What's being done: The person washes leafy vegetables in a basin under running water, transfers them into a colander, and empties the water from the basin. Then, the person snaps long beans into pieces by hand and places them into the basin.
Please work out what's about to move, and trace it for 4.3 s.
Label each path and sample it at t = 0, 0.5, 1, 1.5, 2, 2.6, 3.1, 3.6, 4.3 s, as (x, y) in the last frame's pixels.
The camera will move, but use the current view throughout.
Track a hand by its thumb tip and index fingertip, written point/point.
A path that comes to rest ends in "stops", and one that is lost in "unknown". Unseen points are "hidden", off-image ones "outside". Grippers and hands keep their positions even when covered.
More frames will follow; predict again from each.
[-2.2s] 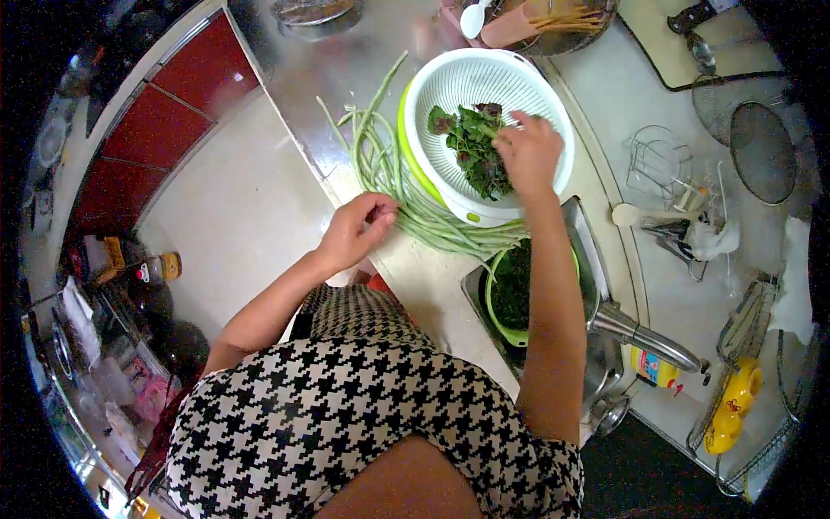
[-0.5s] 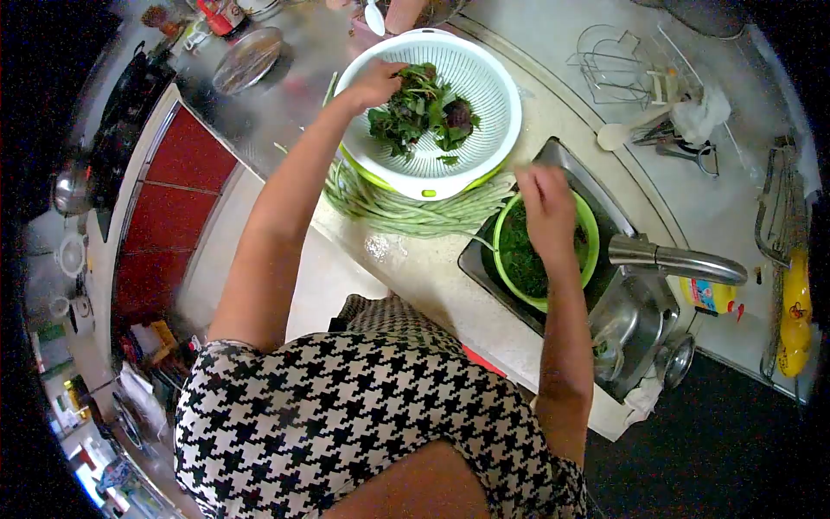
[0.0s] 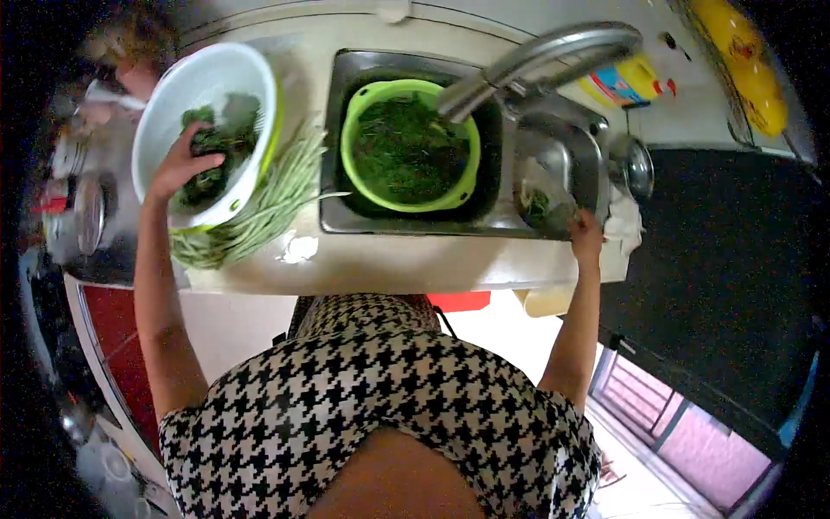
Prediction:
handful of leafy greens: (409, 149) (409, 149) (409, 149) (391, 141) (391, 142) (393, 143) (388, 145) (183, 86) (180, 141)
left hand: (214, 152)/(209, 127) (159, 131)/(158, 120) (149, 161)/(138, 147) (135, 152)/(151, 139) (167, 151)/(162, 140) (173, 154)/(160, 145) (195, 159)/(183, 149) (174, 204)/(162, 196) (178, 207)/(170, 190)
right hand: (564, 212)/(568, 206) (524, 196)/(523, 195) (399, 150)/(405, 142) (392, 157)/(394, 136) (413, 117)/(419, 107) (406, 112)/(417, 105) (394, 124)/(406, 119) (158, 65)/(186, 50) (166, 111)/(173, 100)

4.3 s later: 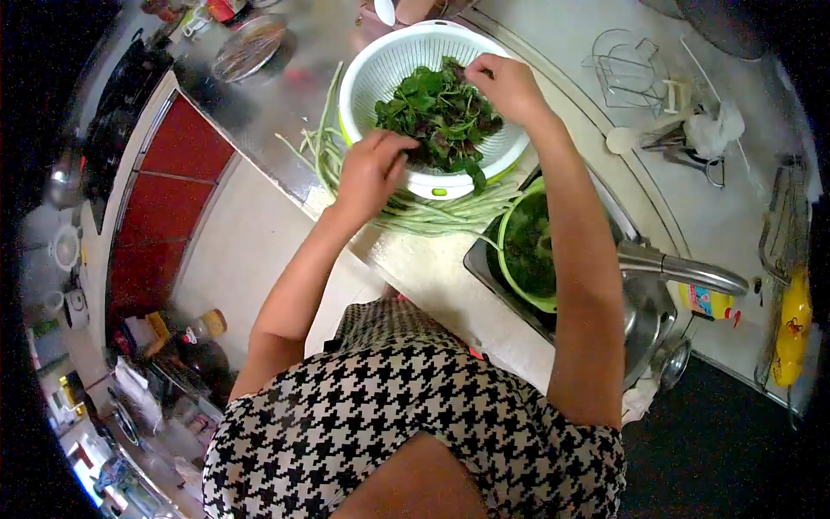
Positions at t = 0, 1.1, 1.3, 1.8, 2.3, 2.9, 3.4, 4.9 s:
handful of leafy greens: (529, 249) (529, 249) (545, 230) (557, 233) (553, 238) (547, 237) (547, 237) (554, 228)
left hand: (402, 164)/(412, 144) (437, 175)/(433, 146) (416, 189)/(411, 163) (536, 266)/(540, 254) (536, 241)/(536, 251) (541, 262)/(538, 264) (503, 279)/(502, 279) (487, 269)/(485, 269)
right hand: (467, 76)/(472, 70) (549, 259)/(558, 247) (557, 245)/(568, 232) (562, 253)/(560, 253) (569, 268)/(577, 260) (539, 270)/(538, 265) (548, 233)/(572, 220) (562, 217)/(570, 206)

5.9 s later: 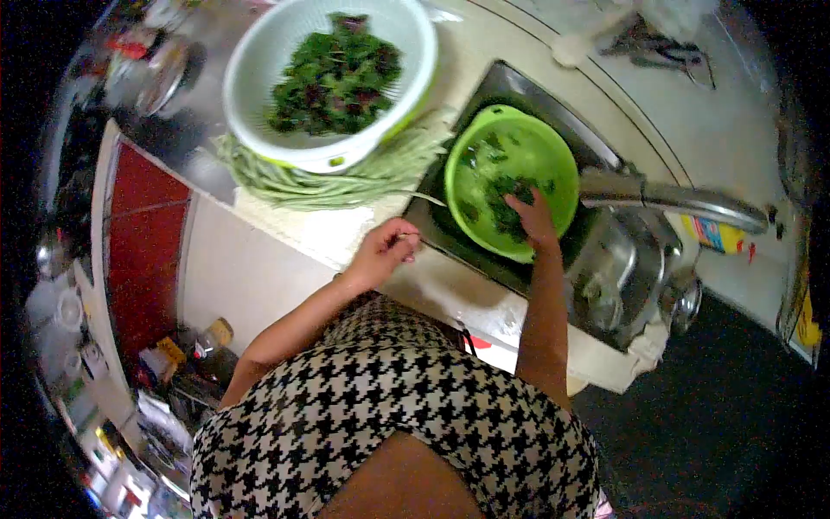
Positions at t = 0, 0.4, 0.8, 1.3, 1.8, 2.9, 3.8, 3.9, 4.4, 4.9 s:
handful of leafy greens: (514, 204) (383, 31) (301, 72) hidden hidden hidden hidden hidden hidden hidden
small clump of green leaves: hidden hidden hidden hidden (552, 205) (474, 202) (473, 203) (462, 211) (338, 92) hidden
left hand: (410, 240)/(413, 236) (377, 256)/(381, 258) (374, 249)/(379, 251) (434, 231)/(443, 227) (556, 292)/(550, 298) (480, 191)/(476, 188) (470, 175)/(469, 199) (460, 176)/(457, 203) (348, 41)/(351, 36) (285, 31)/(293, 12)
right hand: (507, 197)/(528, 185) (363, 28)/outside (284, 37)/(306, 7) (425, 136)/(422, 109) (605, 295)/(608, 290) (490, 193)/(486, 195) (500, 176)/(512, 166) (491, 181)/(506, 173) (457, 210)/(462, 198) (517, 205)/(519, 204)

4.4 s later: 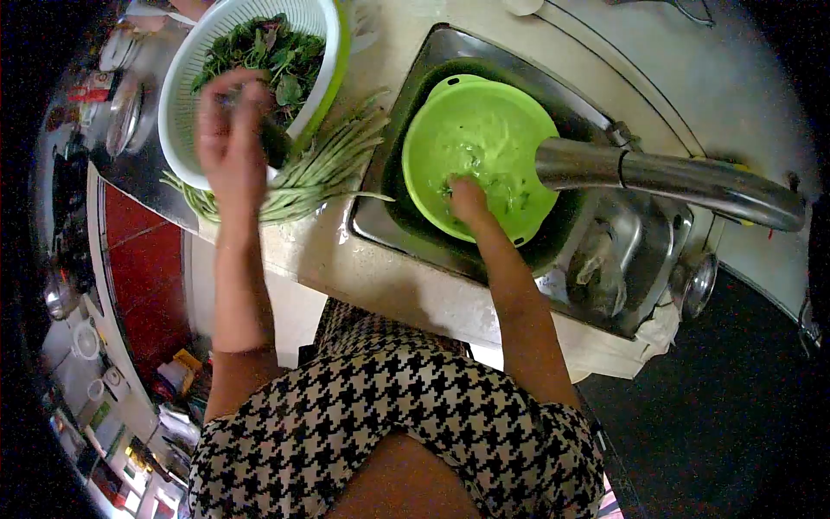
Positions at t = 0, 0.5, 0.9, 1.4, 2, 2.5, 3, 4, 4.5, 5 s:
green plastic basin: (481, 160) (481, 160) (481, 160) (481, 160) (481, 160) (509, 164) (503, 164) (516, 179) (553, 221) (510, 172)
bundle of long beans: (301, 186) (301, 186) (301, 186) (289, 197) (305, 211) (312, 191) (304, 195) stops
left hand: (257, 87)/(261, 78) (207, 88)/(210, 65) (310, 219)/(305, 190) (315, 225)/(300, 186) (319, 247)/(318, 205) (340, 226)/(329, 192) (355, 241)/(319, 197) (354, 244)/(313, 204) (349, 241)/(310, 201) (348, 239)/(312, 202)
right hand: (447, 196)/(451, 183) (511, 181)/(512, 179) (480, 217)/(487, 219) (170, 14)/(182, 19) (482, 164)/(494, 150) (537, 214)/(565, 204) (548, 209)/(570, 198) (543, 209)/(557, 204) (573, 286)/(577, 287) (550, 245)/(561, 247)

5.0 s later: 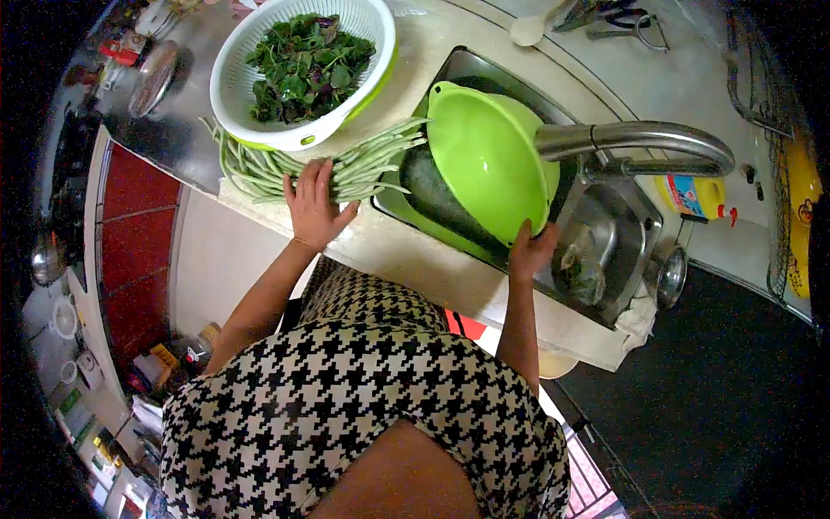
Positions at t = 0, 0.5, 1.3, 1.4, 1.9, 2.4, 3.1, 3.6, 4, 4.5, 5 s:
single long bean: hidden hidden (384, 191) (380, 198) (400, 210) (445, 240) (447, 245) (445, 252) (454, 246) (446, 217) (467, 243)
left hand: (355, 201)/(331, 160) (359, 202)/(333, 162) (372, 198)/(375, 190) (370, 206)/(373, 197) (385, 219)/(391, 204) (451, 238)/(448, 240) (465, 226)/(469, 208) (462, 238)/(457, 246) (457, 231)/(457, 239) (443, 191)/(447, 193) (470, 217)/(467, 225)
right hand: (528, 222)/(538, 225) (527, 199)/(549, 192) (404, 194)/(397, 168) (390, 198)/(384, 172) (419, 217)/(420, 207) (456, 242)/(456, 232) (484, 222)/(483, 206) (473, 252)/(469, 240) (465, 237)/(469, 231) (483, 207)/(482, 204) (477, 255)/(480, 248)

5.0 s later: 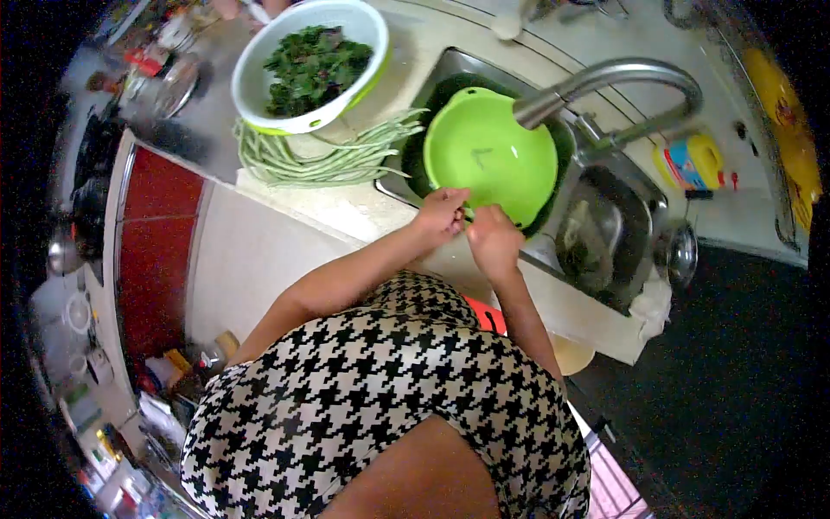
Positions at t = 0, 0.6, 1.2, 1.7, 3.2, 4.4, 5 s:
single long bean: (466, 214) (481, 160) hidden hidden hidden hidden hidden
pair of long beans: hidden hidden (369, 174) (298, 206) (447, 212) (442, 203) (438, 196)
left hand: (467, 190)/(465, 199) (480, 162)/(479, 156) (351, 181)/(357, 167) (288, 218)/(290, 204) (443, 220)/(448, 205) (466, 203)/(471, 201) (458, 200)/(466, 182)
right hand: (476, 224)/(479, 217) (595, 254)/(599, 254) (411, 164)/(410, 154) (369, 152)/(369, 133) (518, 211)/(518, 198) (487, 206)/(491, 200) (509, 175)/(517, 154)

